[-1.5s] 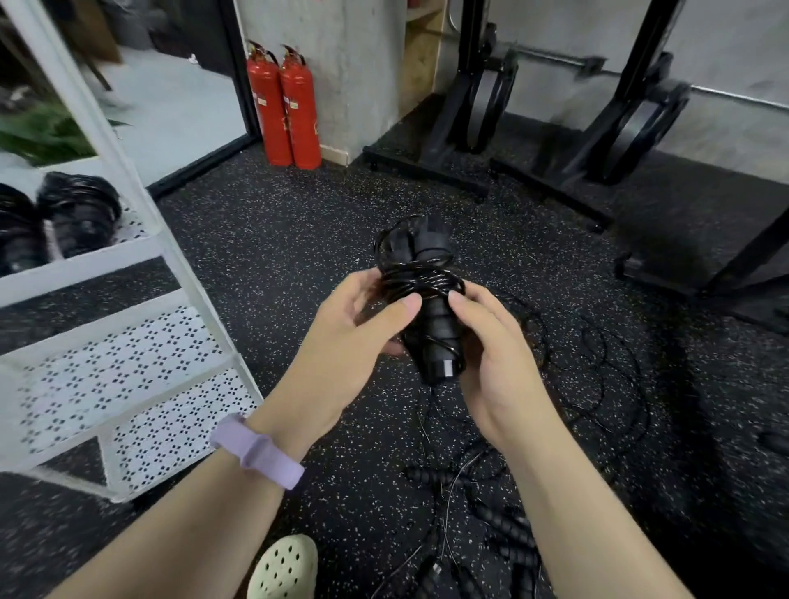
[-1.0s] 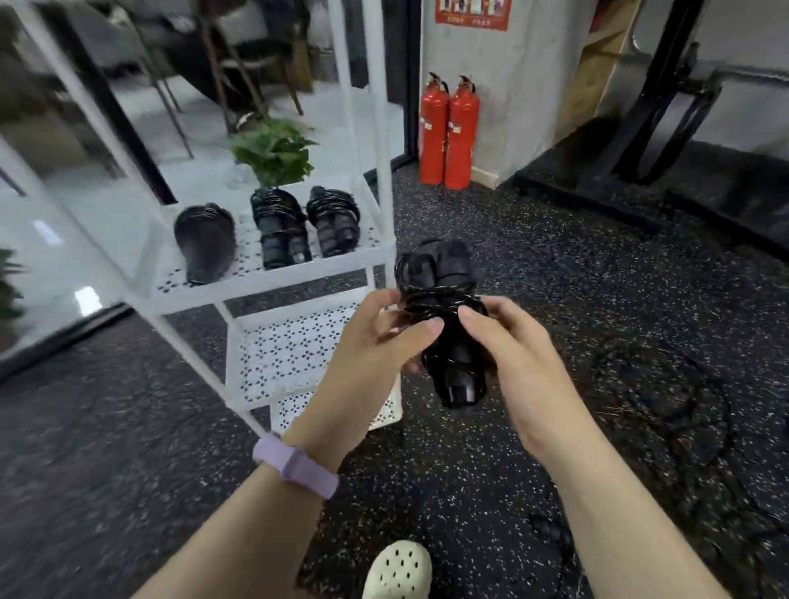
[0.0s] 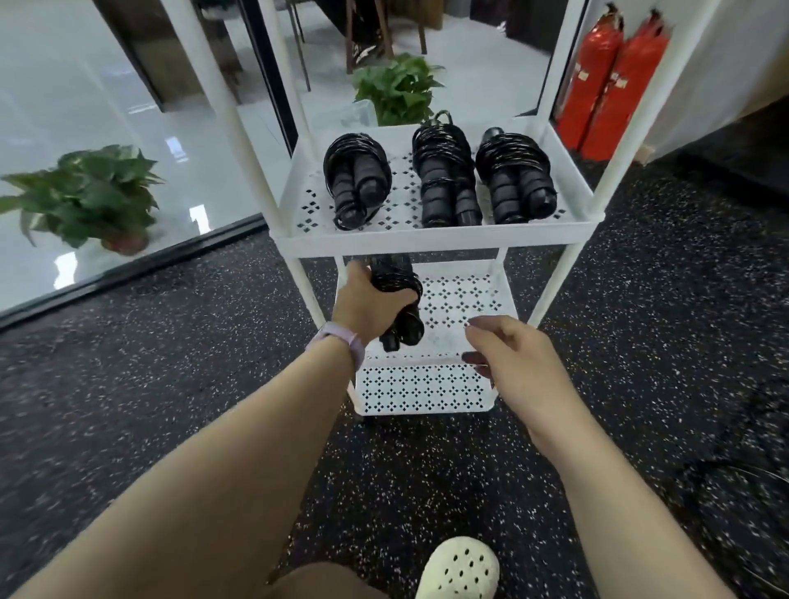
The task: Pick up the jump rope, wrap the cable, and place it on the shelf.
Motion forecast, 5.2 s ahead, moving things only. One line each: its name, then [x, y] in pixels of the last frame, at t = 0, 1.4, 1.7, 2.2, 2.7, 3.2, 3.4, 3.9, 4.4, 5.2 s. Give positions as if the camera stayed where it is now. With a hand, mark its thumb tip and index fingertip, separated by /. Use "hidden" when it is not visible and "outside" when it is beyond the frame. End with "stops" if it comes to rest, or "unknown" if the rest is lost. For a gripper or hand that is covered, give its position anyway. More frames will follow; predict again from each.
black jump rope with foam handles: [398, 300] [369, 312] stops
black jump rope with foam handles: [656, 591] [656, 591] [656, 591] [656, 591] [656, 591] [656, 591] [660, 581] [674, 571] [706, 564] outside
left hand: [417, 290]/[379, 276] [641, 398]/[588, 431] outside outside outside/[742, 598] outside/[661, 570] [692, 592]/[660, 572] [704, 545]/[696, 559] outside outside
right hand: [466, 324]/[461, 319] [783, 461]/[765, 438] outside outside outside outside outside outside outside outside

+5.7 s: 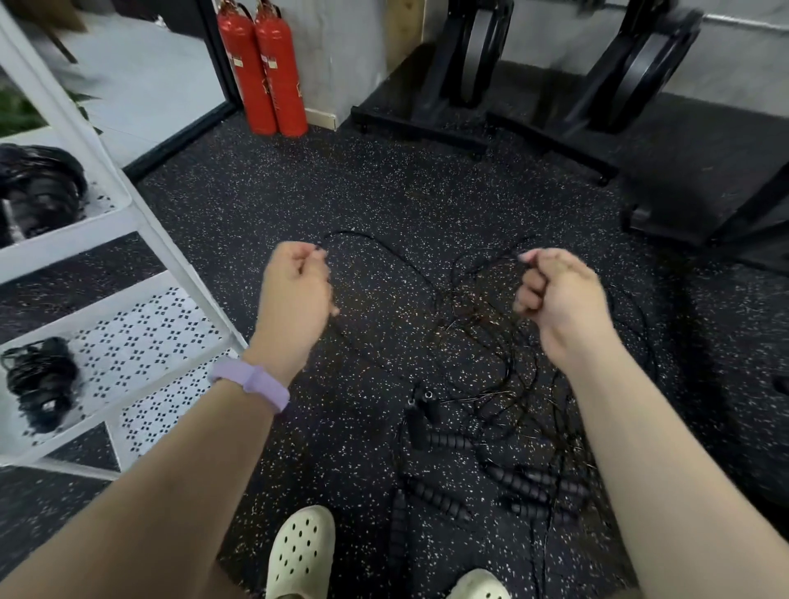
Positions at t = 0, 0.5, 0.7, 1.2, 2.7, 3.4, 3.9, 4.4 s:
black jump rope with foam handles: [438, 293] [439, 305] [436, 308] [433, 297] [506, 316] [466, 316] [447, 347] [476, 326]
left hand: [318, 256]/[323, 247] [257, 246]/[262, 240] [261, 245]/[264, 257] [320, 228]/[348, 249] [437, 289]/[459, 306] [287, 206]/[305, 177] [361, 222]/[387, 203] [472, 278]/[498, 280]
right hand: [541, 258]/[521, 261] [600, 281]/[574, 282] [580, 294]/[567, 304] [557, 368]/[573, 393] [610, 290]/[574, 240] [649, 275]/[635, 223] [562, 283]/[532, 262] [487, 292]/[460, 293]

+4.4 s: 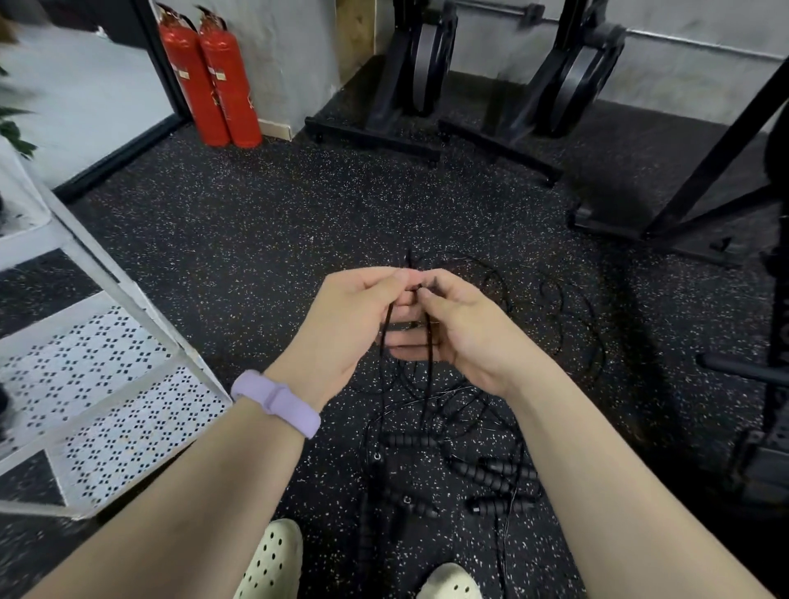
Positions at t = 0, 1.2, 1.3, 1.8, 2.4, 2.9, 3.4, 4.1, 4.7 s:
black jump rope with foam handles: [409, 324] [421, 296] [432, 307] [464, 299] [438, 302] [328, 374] [359, 355] [383, 320] [430, 301]
left hand: [400, 278]/[425, 279] [399, 319]/[374, 333] [385, 339]/[364, 351] [334, 321]/[325, 338] [314, 313]/[309, 339] [349, 302]/[343, 316] [331, 268]/[334, 282] [324, 234]/[367, 265] [319, 217]/[356, 252]
right hand: [418, 290]/[394, 293] [544, 216]/[531, 212] [560, 222]/[543, 214] [669, 257]/[661, 234] [703, 282]/[703, 274] [489, 283]/[473, 282] [318, 315]/[318, 352] [381, 345]/[361, 348] [427, 334]/[386, 338]

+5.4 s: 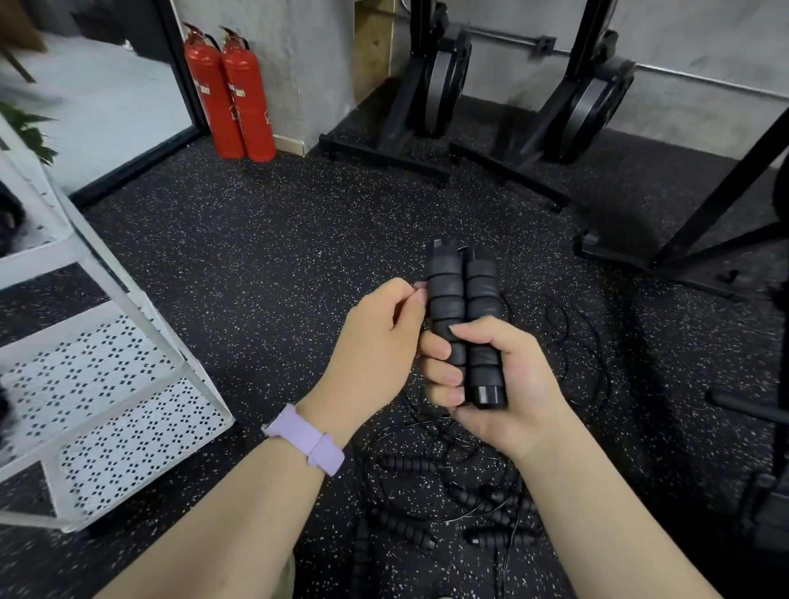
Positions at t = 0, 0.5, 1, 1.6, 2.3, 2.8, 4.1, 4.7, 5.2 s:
black jump rope with foam handles: [466, 319] [540, 303] [487, 308] [527, 311] [400, 403] [434, 362] [417, 353] [421, 356] [507, 315]
left hand: [422, 289]/[421, 324] [384, 321]/[372, 371] [435, 306]/[457, 334] [391, 320]/[365, 358] [409, 323]/[394, 340] [399, 333]/[407, 342] [388, 325]/[392, 347] [391, 317]/[395, 362] [388, 316]/[387, 391]
right hand: [445, 332]/[417, 303] [503, 310]/[506, 291] [460, 316]/[442, 282] [491, 329]/[501, 318] [428, 428]/[420, 427] [426, 414]/[423, 411] [396, 389]/[386, 359] [402, 398]/[381, 372] [465, 337]/[459, 275]

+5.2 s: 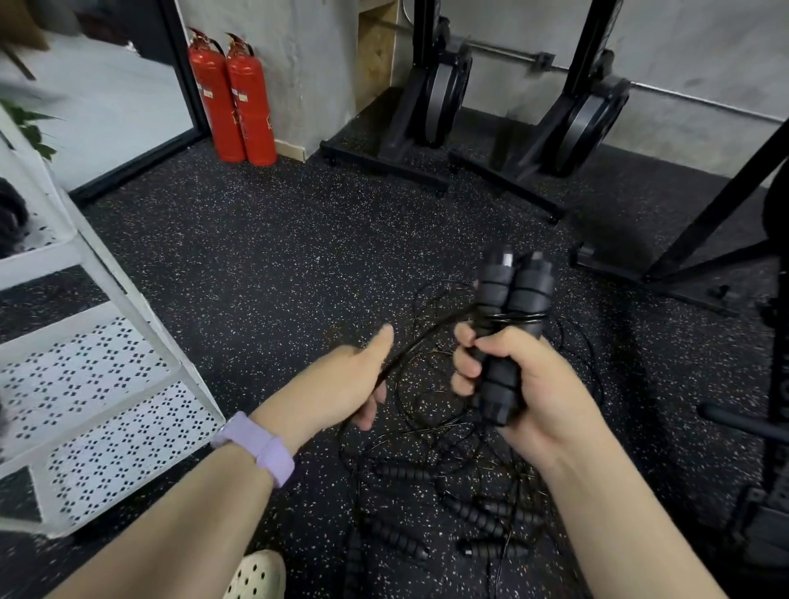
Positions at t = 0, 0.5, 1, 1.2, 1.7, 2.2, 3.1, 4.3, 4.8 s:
black jump rope with foam handles: [509, 327] [488, 345] [392, 413] [395, 404] [443, 350] [501, 311] [498, 335] [440, 340] [489, 313]
left hand: [391, 325]/[388, 400] [393, 339]/[370, 365] [395, 337]/[371, 362] [402, 345]/[370, 378] [403, 339]/[390, 350] [408, 319]/[402, 351] [410, 325]/[372, 360] [399, 329]/[382, 364] [396, 328]/[369, 361]
right hand: [468, 349]/[462, 287] [467, 375]/[467, 352] [410, 444]/[371, 397] [409, 448]/[382, 415] [435, 399]/[414, 345] [471, 333]/[461, 294] [482, 361]/[484, 337] [432, 375]/[417, 355] [466, 327]/[461, 313]

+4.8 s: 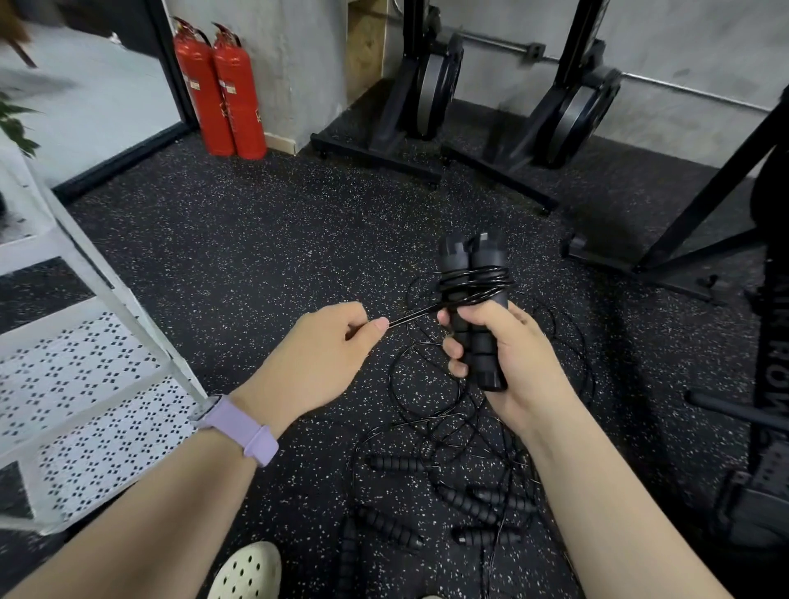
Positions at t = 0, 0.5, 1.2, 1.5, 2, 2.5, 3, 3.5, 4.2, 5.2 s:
black jump rope with foam handles: [475, 300] [492, 290] [462, 313] [487, 323] [379, 421] [394, 340] [446, 289] [445, 288] [496, 280] [391, 386]
left hand: [382, 316]/[357, 350] [364, 293]/[355, 327] [378, 337]/[337, 374] [376, 303]/[330, 346] [371, 298]/[350, 333] [339, 328]/[343, 339] [382, 297]/[351, 344] [391, 316]/[371, 337] [382, 316]/[364, 342] [396, 311]/[375, 328]
right hand: [452, 314]/[448, 301] [494, 311]/[459, 286] [453, 337]/[452, 332] [479, 342]/[484, 332] [401, 442]/[374, 423] [411, 392]/[383, 351] [446, 309]/[418, 297] [450, 305]/[430, 299] [491, 291]/[477, 282] [397, 406]/[418, 390]

